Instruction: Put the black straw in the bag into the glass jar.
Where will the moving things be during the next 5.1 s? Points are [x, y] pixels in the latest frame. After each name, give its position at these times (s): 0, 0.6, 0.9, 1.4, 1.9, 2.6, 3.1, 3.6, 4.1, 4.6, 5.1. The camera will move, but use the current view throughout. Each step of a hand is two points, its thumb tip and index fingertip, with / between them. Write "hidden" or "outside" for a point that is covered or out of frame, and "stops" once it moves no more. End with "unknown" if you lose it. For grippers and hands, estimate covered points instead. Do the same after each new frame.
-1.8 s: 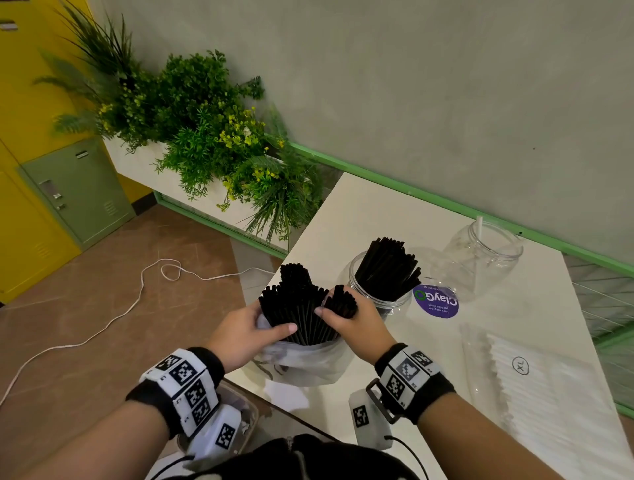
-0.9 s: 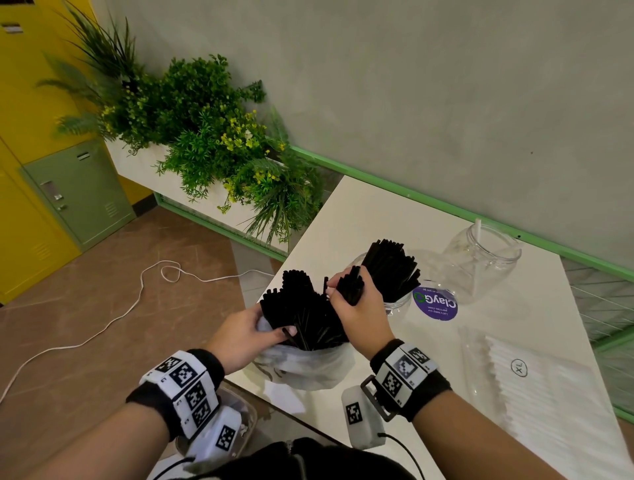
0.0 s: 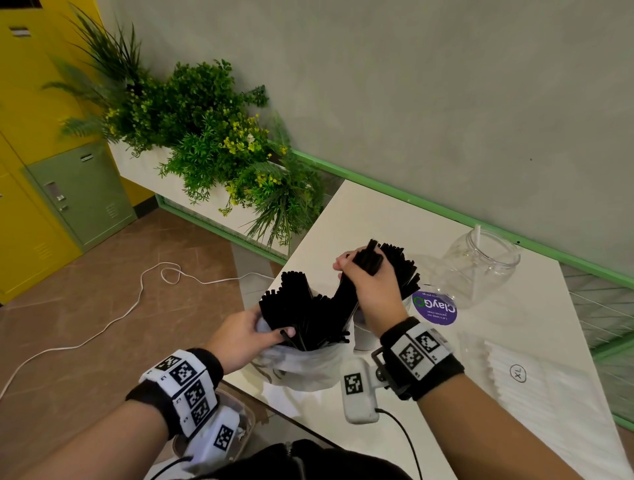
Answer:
bunch of black straws: [348, 290] [382, 266] [430, 225] [387, 259] [377, 277] hidden hidden hidden hidden hidden hidden
right hand: [340, 262]/[348, 261] [410, 212]/[418, 197] [456, 187]/[473, 172] [393, 240]/[406, 227] [367, 262]/[376, 262] [366, 250]/[371, 250] [383, 261]/[382, 253] [379, 276]/[377, 253] [375, 278]/[374, 280] [380, 269]/[381, 244] [364, 246]/[373, 244]

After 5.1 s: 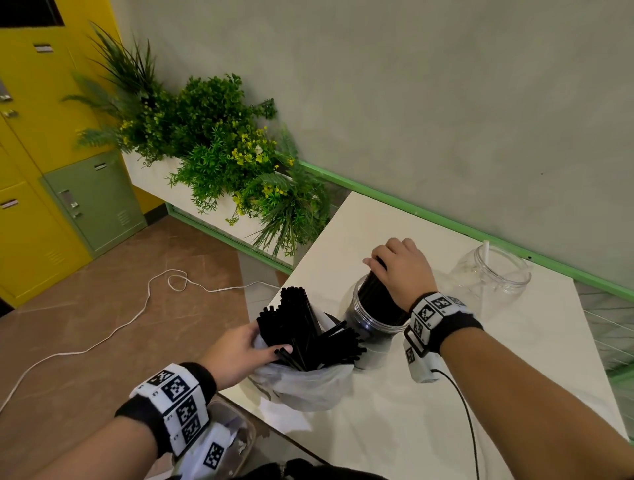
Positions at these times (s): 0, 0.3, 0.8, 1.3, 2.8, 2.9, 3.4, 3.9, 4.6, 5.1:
bunch of black straws: hidden hidden hidden [325, 344] [360, 296] [372, 291] [438, 274] [415, 282] [394, 294] [391, 298]
left hand: [296, 348]/[288, 327] [297, 346]/[289, 324] [289, 344]/[285, 325] [287, 347]/[281, 329] [291, 342]/[288, 322] [292, 341]/[288, 321] [289, 337]/[287, 319] [287, 339]/[286, 319] [293, 333]/[285, 318] [290, 335]/[285, 319]
right hand: [368, 262]/[377, 260] [367, 268]/[372, 255] [331, 397]/[366, 317] [302, 347]/[316, 323] [378, 244]/[396, 230] [389, 239]/[409, 224] [474, 218]/[503, 204] [441, 251]/[459, 239] [391, 283]/[394, 270] [389, 305]/[390, 276]

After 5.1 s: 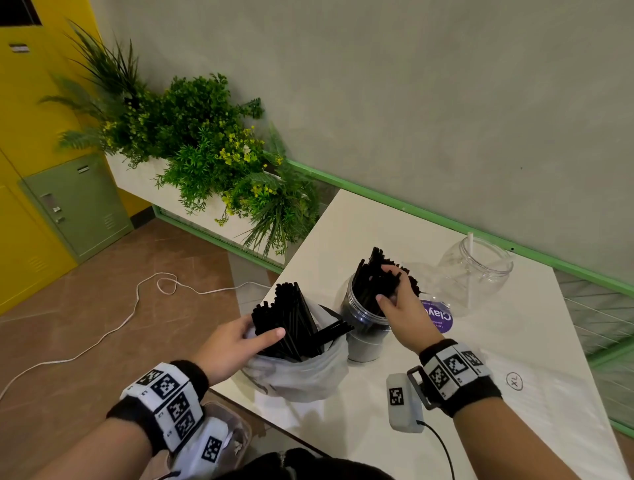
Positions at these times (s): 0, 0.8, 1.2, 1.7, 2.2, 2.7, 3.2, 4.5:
right hand: [379, 296]/[379, 268] [353, 281]/[362, 256] [359, 276]/[370, 266] [374, 271]/[374, 268] [359, 274]/[361, 265] [369, 259]/[383, 260] [389, 268]/[398, 248] [341, 286]/[345, 276]

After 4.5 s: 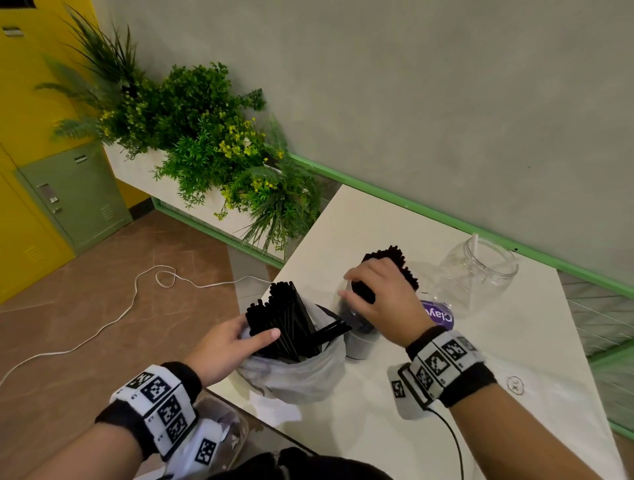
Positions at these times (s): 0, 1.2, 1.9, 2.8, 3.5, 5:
bunch of black straws: hidden hidden hidden [316, 327] [342, 300] [406, 270]
left hand: [276, 331]/[276, 312] [281, 331]/[281, 315] [285, 315]/[290, 319] [291, 341]/[286, 317] stops
right hand: [342, 289]/[346, 278] [278, 353]/[295, 307] [266, 346]/[294, 304] [298, 332]/[302, 327] [343, 279]/[355, 250] [419, 252]/[445, 229]

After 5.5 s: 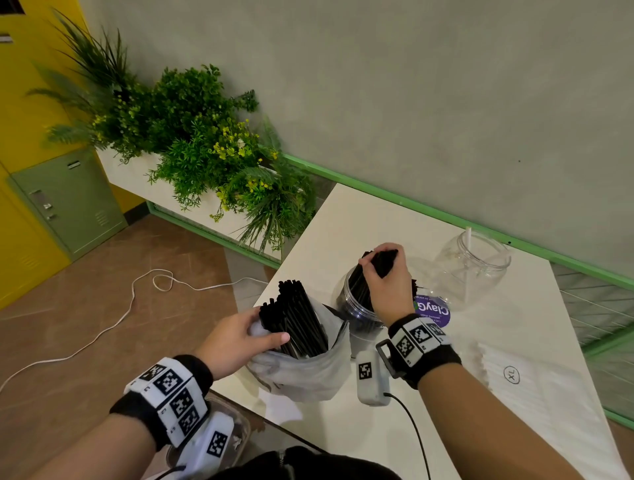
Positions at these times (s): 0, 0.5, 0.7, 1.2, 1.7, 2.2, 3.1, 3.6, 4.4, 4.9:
bunch of black straws: [372, 275] [378, 283] [379, 286] hidden hidden hidden hidden hidden hidden hidden
right hand: [367, 261]/[375, 252] [365, 276]/[374, 262] [374, 283]/[376, 265] [382, 288]/[375, 275] [358, 274]/[367, 264] [352, 274]/[356, 261] [348, 268]/[372, 246] [355, 265]/[362, 243] [363, 249]/[367, 245] [385, 266]/[393, 238]

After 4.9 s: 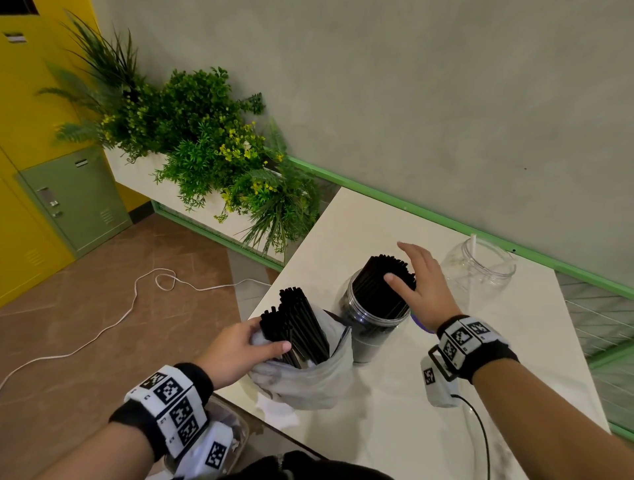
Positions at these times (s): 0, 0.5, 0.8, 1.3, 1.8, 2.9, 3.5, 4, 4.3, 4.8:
bunch of black straws: hidden hidden hidden hidden [305, 327] [355, 285] [415, 241] [402, 271] [383, 279] [401, 282]
right hand: [390, 272]/[398, 244] [359, 262]/[369, 250] [359, 268]/[367, 246] [348, 265]/[356, 238] [298, 340]/[296, 309] [364, 246]/[375, 217] [446, 209]/[475, 185] [414, 250]/[430, 230] [372, 267]/[385, 256] [394, 272]/[418, 245]

